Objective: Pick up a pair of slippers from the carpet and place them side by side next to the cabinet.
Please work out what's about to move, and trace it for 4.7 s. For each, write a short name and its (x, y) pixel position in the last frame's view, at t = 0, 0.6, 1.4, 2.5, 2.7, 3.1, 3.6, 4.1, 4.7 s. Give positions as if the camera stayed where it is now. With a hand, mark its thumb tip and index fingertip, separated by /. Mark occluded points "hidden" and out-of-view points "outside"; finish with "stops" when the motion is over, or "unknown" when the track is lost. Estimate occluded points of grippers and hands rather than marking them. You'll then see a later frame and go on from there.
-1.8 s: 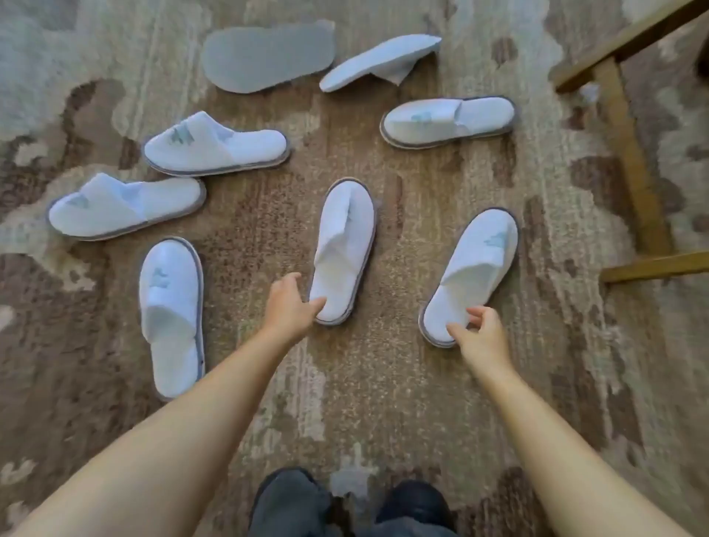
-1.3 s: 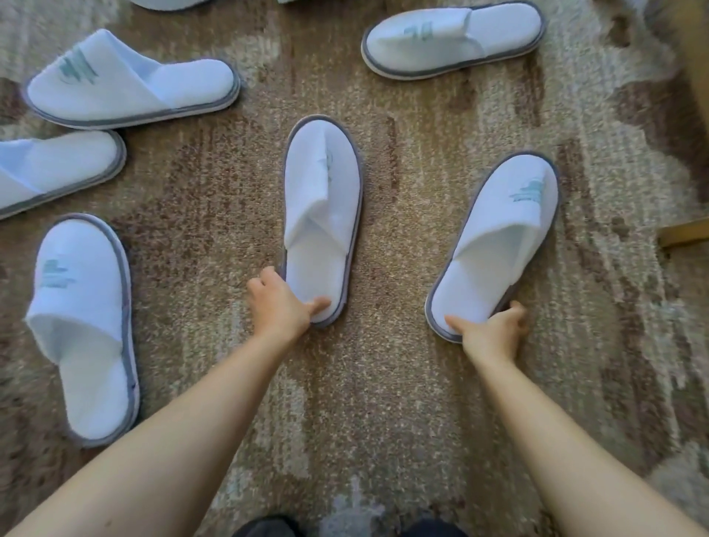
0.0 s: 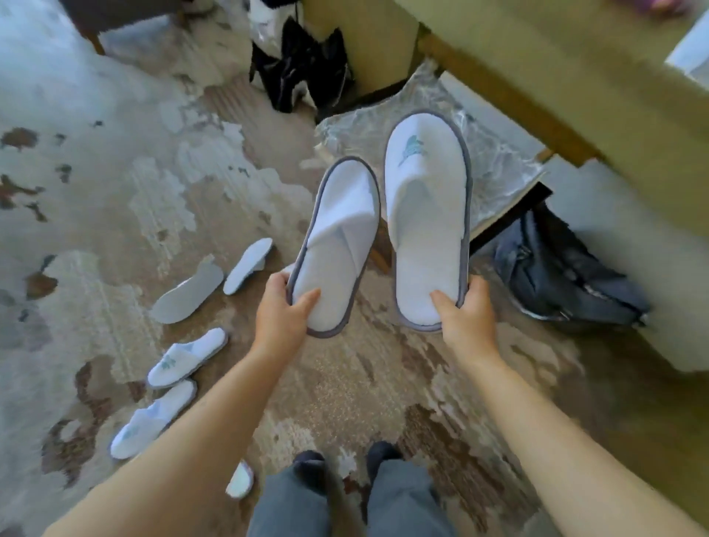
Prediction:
white slipper with creased upper: (336, 246) outside hidden outside outside outside outside outside outside
white slipper with green logo: (428, 219) hidden hidden hidden outside outside outside outside outside
left hand: (315, 282)/(303, 278) outside unknown
right hand: (435, 284)/(449, 273) outside unknown

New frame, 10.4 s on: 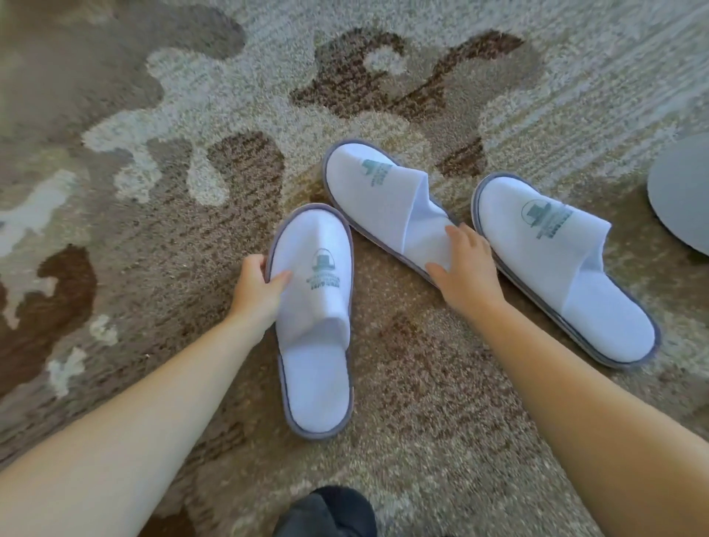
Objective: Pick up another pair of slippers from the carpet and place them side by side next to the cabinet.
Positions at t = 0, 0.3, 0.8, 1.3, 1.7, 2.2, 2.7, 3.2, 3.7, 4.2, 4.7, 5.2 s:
white slipper with green logo: (314, 319) (313, 323) (339, 296) hidden hidden hidden hidden hidden hidden hidden hidden outside
white slipper with green logo: (401, 215) (405, 224) (507, 200) hidden hidden hidden hidden hidden hidden hidden hidden outside
left hand: (287, 264)/(275, 259) (278, 265)/(269, 259) (296, 218)/(296, 210) unknown
right hand: (429, 259)/(448, 222) (417, 280)/(462, 235) (540, 270)/(595, 269) unknown

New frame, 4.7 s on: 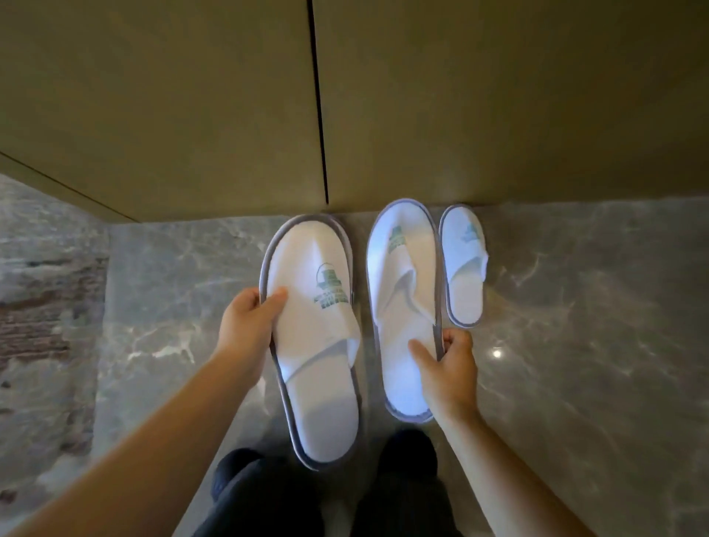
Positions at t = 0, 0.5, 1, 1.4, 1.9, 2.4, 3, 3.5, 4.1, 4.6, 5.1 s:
white slipper with creased upper: (336, 255) (336, 255) (336, 255) (336, 255) (340, 275) (338, 274) (330, 274) (333, 273) (326, 277) stops
white slipper with green logo: (312, 340) (326, 299) (317, 290) (278, 289) (268, 285) (267, 281) stops
white slipper with green logo: (403, 310) (400, 270) (402, 267) (402, 267) (402, 267) (402, 267) (402, 267) (402, 267) (402, 267) (400, 263) (394, 268)
left hand: (282, 287)/(282, 298) (309, 264)/(307, 271) (284, 253)/(296, 255) (269, 307)/(268, 305) (267, 308)/(248, 295) (290, 338)/(271, 299) (288, 338)/(269, 297) (288, 337)/(269, 297) (302, 333)/(283, 292) (335, 338)/(341, 297) (335, 337)/(341, 297)
right hand: (411, 335)/(433, 333) (393, 285)/(414, 282) (324, 279)/(334, 266) (285, 279)/(294, 267) (321, 317)/(345, 287) (311, 325)/(341, 286) (308, 323)/(336, 286) (311, 322)/(340, 286) (315, 308)/(344, 281) (356, 298)/(401, 280) (366, 315)/(397, 286)

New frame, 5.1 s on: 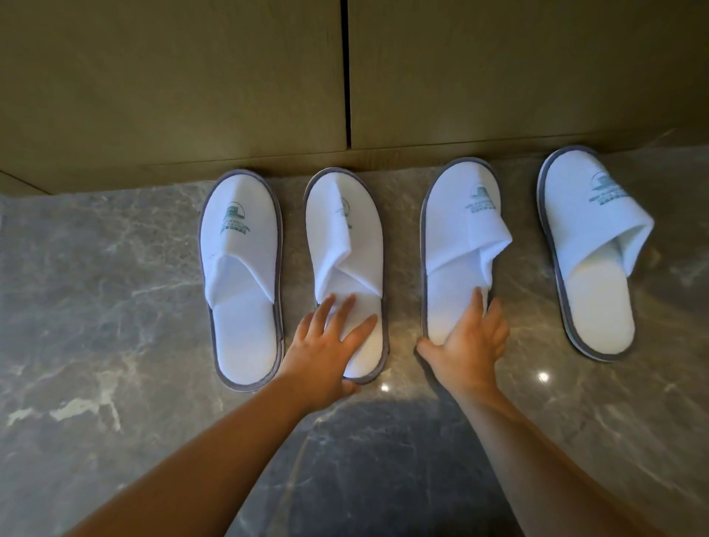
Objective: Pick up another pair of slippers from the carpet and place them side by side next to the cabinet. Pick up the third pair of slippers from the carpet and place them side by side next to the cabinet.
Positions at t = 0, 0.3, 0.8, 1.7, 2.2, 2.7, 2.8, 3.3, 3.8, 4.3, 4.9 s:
white slipper with green logo: (593, 251) (593, 251) (593, 251) (573, 242) (560, 247) (551, 246) (556, 246) (554, 245) (591, 244) (591, 244) hidden
left hand: (365, 378)/(374, 306) (366, 379)/(374, 307) (366, 381)/(373, 308) (472, 383)/(474, 299) (477, 369)/(478, 303) (484, 371)/(480, 305) (484, 372)/(480, 305) (485, 371)/(481, 304) (493, 328)/(465, 275) unknown
right hand: (417, 337)/(472, 285) (419, 348)/(469, 287) (423, 348)/(469, 286) (549, 311)/(611, 267) (547, 318)/(600, 272) (532, 317)/(585, 273) (533, 317)/(587, 274) (528, 318)/(582, 272) (582, 293)/(601, 264) unknown

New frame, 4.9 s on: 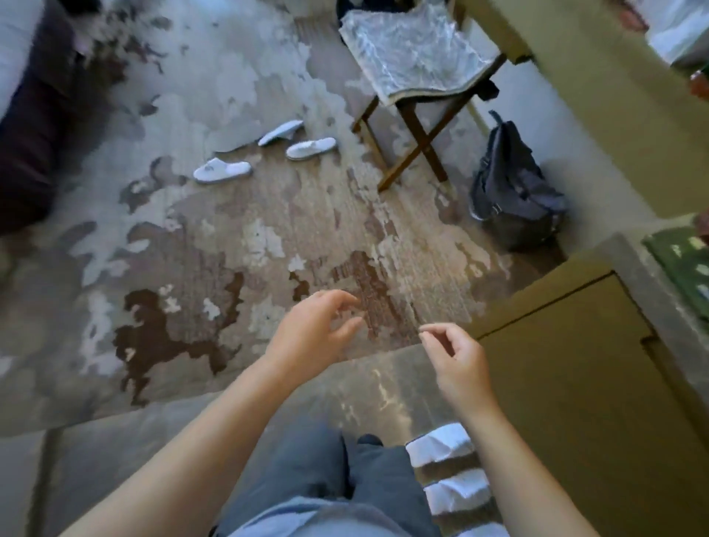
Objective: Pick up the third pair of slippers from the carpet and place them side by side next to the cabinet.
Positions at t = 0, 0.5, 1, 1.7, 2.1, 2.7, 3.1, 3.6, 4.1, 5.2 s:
white slipper with green logo: (222, 170) (222, 170) (222, 170) (222, 170) (222, 170) (219, 171) (221, 159) (249, 126) (260, 129) (231, 81)
white slipper with green logo: (310, 148) (310, 148) (310, 148) (310, 148) (310, 148) (310, 148) (310, 148) (310, 148) (309, 152) (273, 91)
left hand: (360, 312)/(357, 292) (204, 191)/(202, 187) (211, 27)/(209, 28) (191, 41)/(186, 47) (208, 112)/(203, 117) (228, 178)/(226, 189) (232, 168)/(226, 177) (253, 141)/(248, 138) (261, 143)/(257, 140) (236, 99)/(231, 95)
right hand: (421, 331)/(415, 330) (252, 139)/(246, 138) (275, 56)/(270, 52) (225, 12)/(225, 15) (231, 91)/(232, 93) (240, 168)/(237, 167) (243, 161)/(240, 160) (290, 144)/(292, 141) (301, 149)/(303, 147) (272, 88)/(276, 85)

